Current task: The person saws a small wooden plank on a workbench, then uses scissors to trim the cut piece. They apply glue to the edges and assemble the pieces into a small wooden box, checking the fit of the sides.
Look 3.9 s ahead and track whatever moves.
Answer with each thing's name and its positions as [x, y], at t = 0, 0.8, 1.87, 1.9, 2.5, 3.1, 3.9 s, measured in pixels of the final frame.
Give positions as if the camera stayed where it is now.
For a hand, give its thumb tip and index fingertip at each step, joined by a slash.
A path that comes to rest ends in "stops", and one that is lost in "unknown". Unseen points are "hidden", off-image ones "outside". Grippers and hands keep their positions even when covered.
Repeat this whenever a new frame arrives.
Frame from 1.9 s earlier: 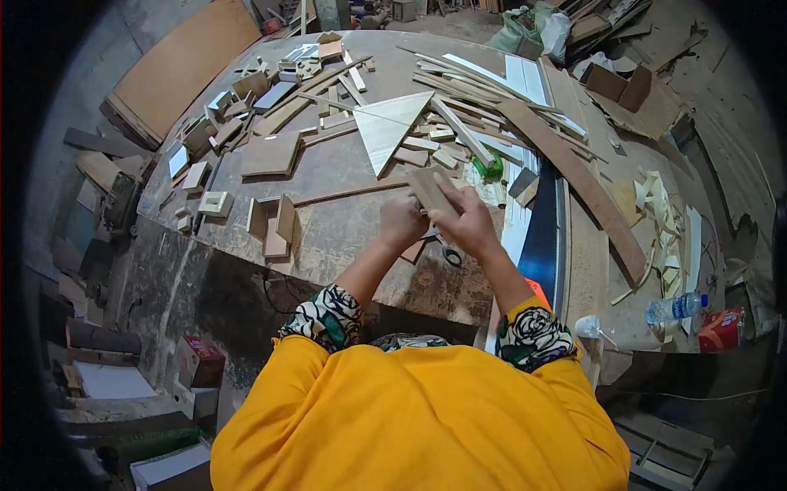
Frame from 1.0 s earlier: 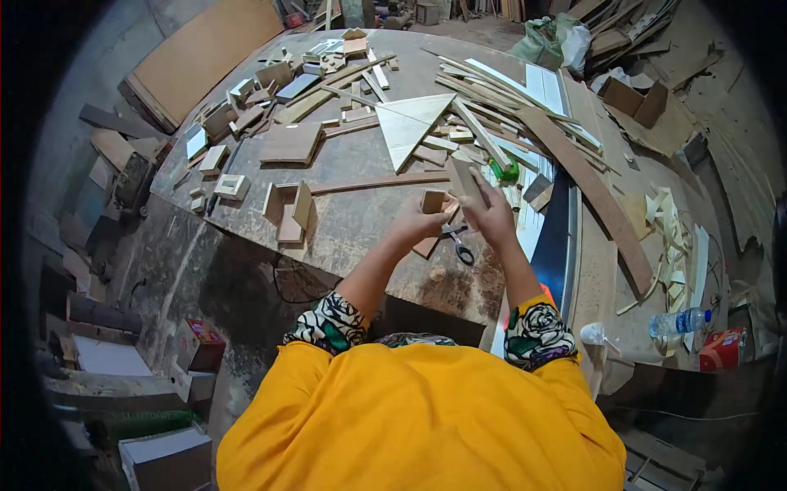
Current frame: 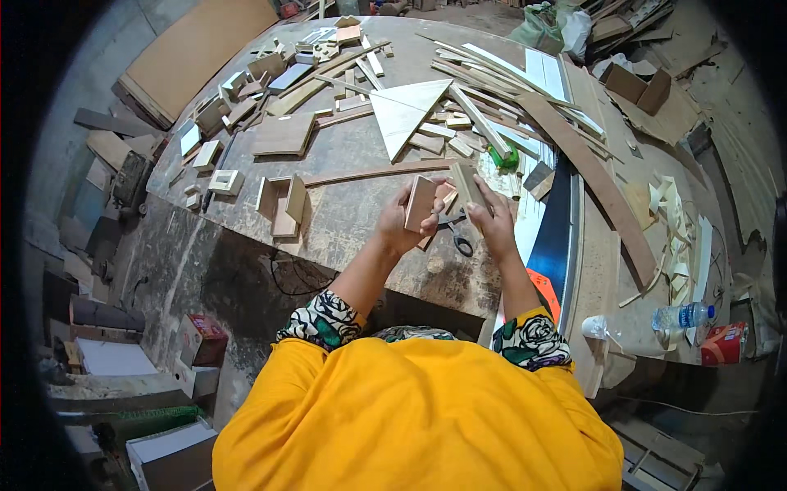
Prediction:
sanding block: [467, 187] [435, 195] [479, 164] [484, 162] [474, 180] [466, 191] [480, 198]
pair of small plywood panels: [421, 204] hidden [444, 206] [446, 204] [451, 197] [447, 209] [448, 196]
left hand: [422, 184]/[443, 181] [434, 194]/[441, 186] [436, 190]/[445, 187] [434, 188]/[443, 186] [443, 194]/[448, 180] [457, 218]/[463, 210] [448, 213]/[455, 204]
right hand: [468, 208]/[477, 178] [436, 219]/[450, 178] [469, 195]/[473, 162] [480, 190]/[480, 161] [465, 202]/[481, 172] [457, 215]/[476, 179] [471, 213]/[486, 186]

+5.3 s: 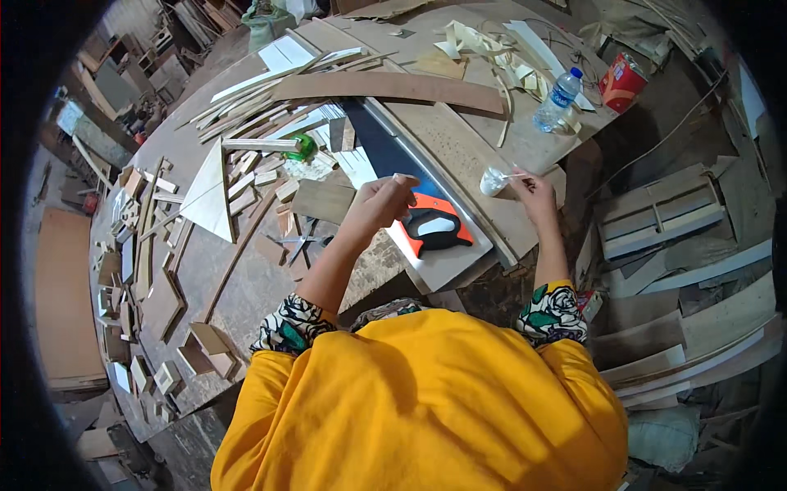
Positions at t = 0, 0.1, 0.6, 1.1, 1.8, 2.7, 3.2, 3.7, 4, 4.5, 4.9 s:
pair of small plywood panels: [403, 182] [397, 184] [397, 183] [407, 187] [410, 190] [407, 193] [411, 199] [412, 216] [410, 215] [391, 207] [346, 216]
glue stick applicator: [516, 176] [510, 174] [522, 172] [539, 170] [473, 169] [466, 176] [474, 164] [485, 163] [538, 172] [506, 172] [506, 172]
left hand: [399, 176]/[417, 186] [399, 179]/[416, 184] [397, 177]/[418, 182] [417, 194]/[428, 186] [426, 208]/[436, 190] [416, 209]/[425, 191] [420, 213]/[427, 201] [408, 198]/[423, 197] [409, 206]/[419, 202] [395, 199]/[405, 193] [350, 217]/[356, 208]
right hand: [510, 182]/[515, 170] [507, 176]/[509, 168] [527, 165]/[525, 164] [555, 164]/[552, 164] [520, 163]/[504, 160] [509, 163]/[497, 164] [517, 160]/[506, 160] [528, 167]/[516, 160] [548, 168]/[544, 164] [417, 204]/[397, 184] [361, 216]/[338, 196]

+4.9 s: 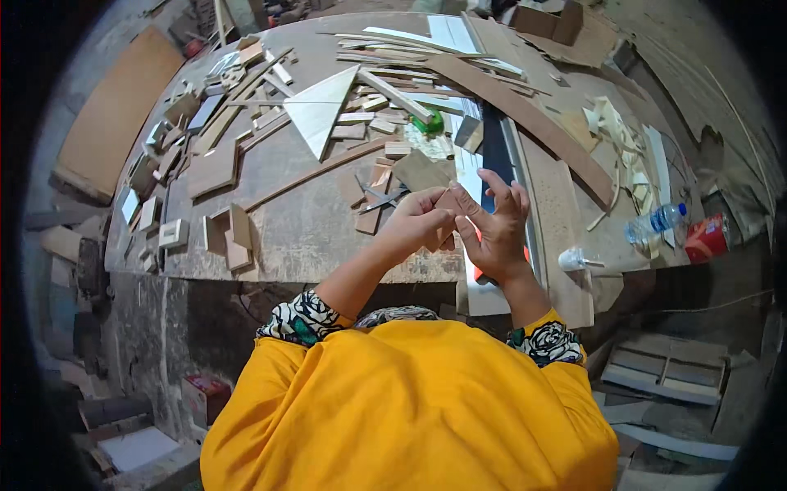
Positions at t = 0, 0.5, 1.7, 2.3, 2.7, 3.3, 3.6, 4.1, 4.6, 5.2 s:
sanding block: [419, 171] [419, 171] [419, 171] [419, 171] [428, 150] [431, 156] stops
pair of small plywood panels: [448, 211] [363, 193] [299, 247] [293, 223] [284, 236] [224, 280] [223, 277] [221, 276] [259, 259] [317, 205]
open wooden box: [229, 236] [229, 236] [229, 236] [229, 236] [229, 236] [239, 237] [233, 235] [223, 231] [245, 233] [285, 221]
left hand: [451, 214]/[460, 210] [372, 197]/[375, 194] [298, 224]/[310, 222] [290, 205]/[297, 206] [284, 225]/[295, 225] [220, 269]/[226, 264] [220, 265]/[227, 260] [217, 266]/[229, 257] [217, 241]/[217, 213] [255, 267]/[258, 235]
right hand: [461, 220]/[454, 189] [383, 205]/[367, 179] [313, 252]/[312, 248] [374, 201]/[385, 173] [415, 163]/[427, 125] [272, 235]/[259, 226] [256, 214]/[249, 201] [237, 283]/[240, 277] [269, 260]/[272, 254] [324, 205]/[323, 201]

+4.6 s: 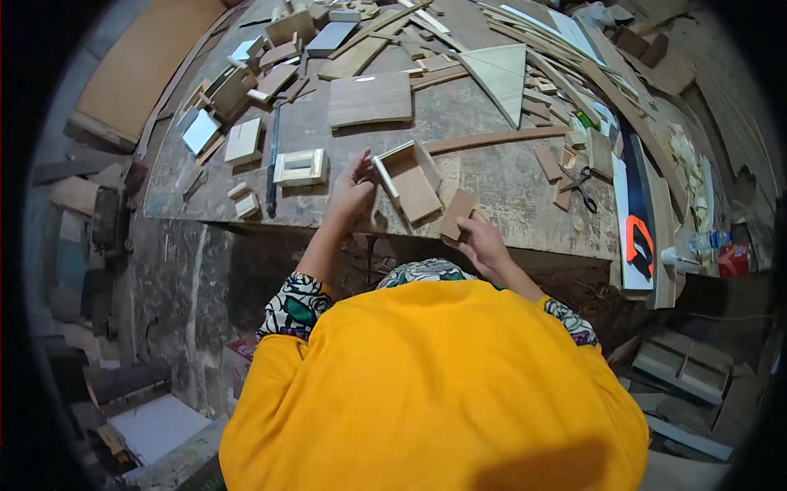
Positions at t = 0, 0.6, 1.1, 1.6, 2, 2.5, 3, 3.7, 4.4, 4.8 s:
pair of small plywood panels: [457, 215] [521, 172] [515, 156] [534, 146] [567, 121] stops
open wooden box: [408, 182] [467, 177] [473, 179] stops
small plywood panel: [548, 163] [548, 163] [548, 163] [544, 162] [541, 161] [511, 166] stops
left hand: [368, 185]/[369, 152] [433, 223]/[433, 187] [452, 218]/[435, 161] [453, 218]/[438, 165] stops
right hand: [461, 217]/[456, 211] [525, 173]/[517, 168] [511, 165]/[518, 165] [535, 161]/[539, 153] [535, 172]/[546, 163] [506, 182]/[500, 158] [511, 166]/[511, 162] [510, 176]/[500, 169] [512, 179]/[512, 179] [512, 180]/[503, 176]

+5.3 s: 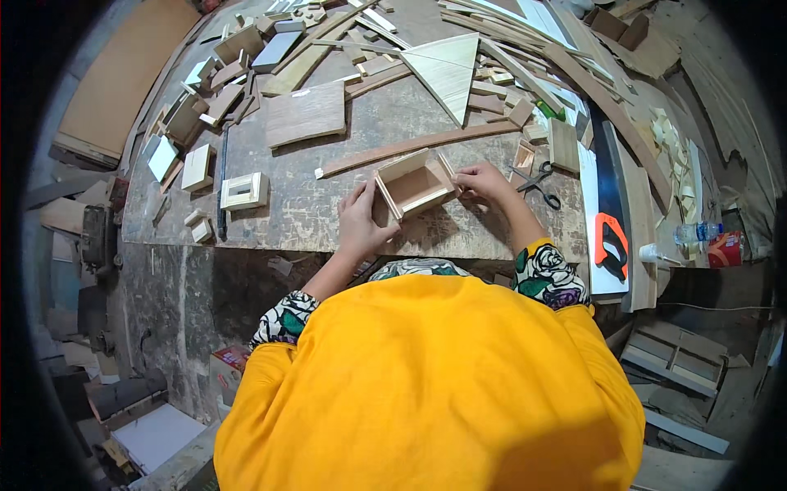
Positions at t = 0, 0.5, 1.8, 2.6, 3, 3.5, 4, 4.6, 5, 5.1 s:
open wooden box: [414, 184] [414, 184] [414, 186] [427, 169] [428, 169] [430, 167] [439, 166] stops
small plywood panel: [448, 169] [447, 169] [444, 165] [454, 149] [453, 150] [458, 149] [419, 186] stops
left hand: [395, 226]/[372, 179] [394, 227]/[371, 178] [397, 227]/[373, 177] [414, 211]/[385, 166] [396, 192]/[398, 179] [393, 187]/[404, 181] [397, 185]/[414, 184] [405, 188]/[417, 186] stops
right hand: [453, 180]/[452, 186] [453, 179]/[453, 186] [448, 176]/[453, 172] [459, 157]/[461, 161] [457, 157]/[460, 165] [467, 152]/[471, 159] [436, 196]/[441, 193] [430, 188]/[436, 186] [423, 191]/[431, 182] [423, 197]/[429, 183]

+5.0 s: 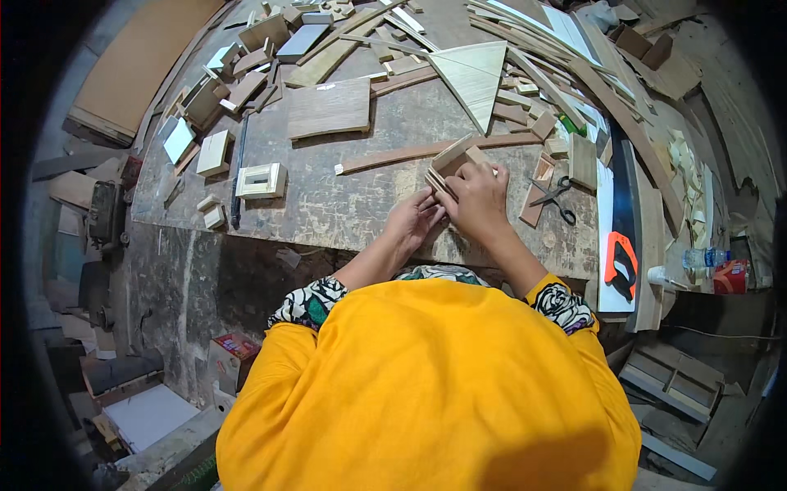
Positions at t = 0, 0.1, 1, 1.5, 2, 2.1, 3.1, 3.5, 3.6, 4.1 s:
small plywood panel: [439, 185] [440, 185] [440, 185] [438, 186] [438, 185] [438, 185] [493, 147] [479, 153] stops
right hand: [443, 196]/[452, 188] [442, 202]/[450, 188] [448, 205]/[449, 191] [449, 201]/[451, 191] [449, 201]/[452, 191] [449, 200]/[452, 192] [500, 146]/[506, 146] [484, 161]/[490, 160] [485, 162]/[490, 161] [486, 160]/[482, 161]

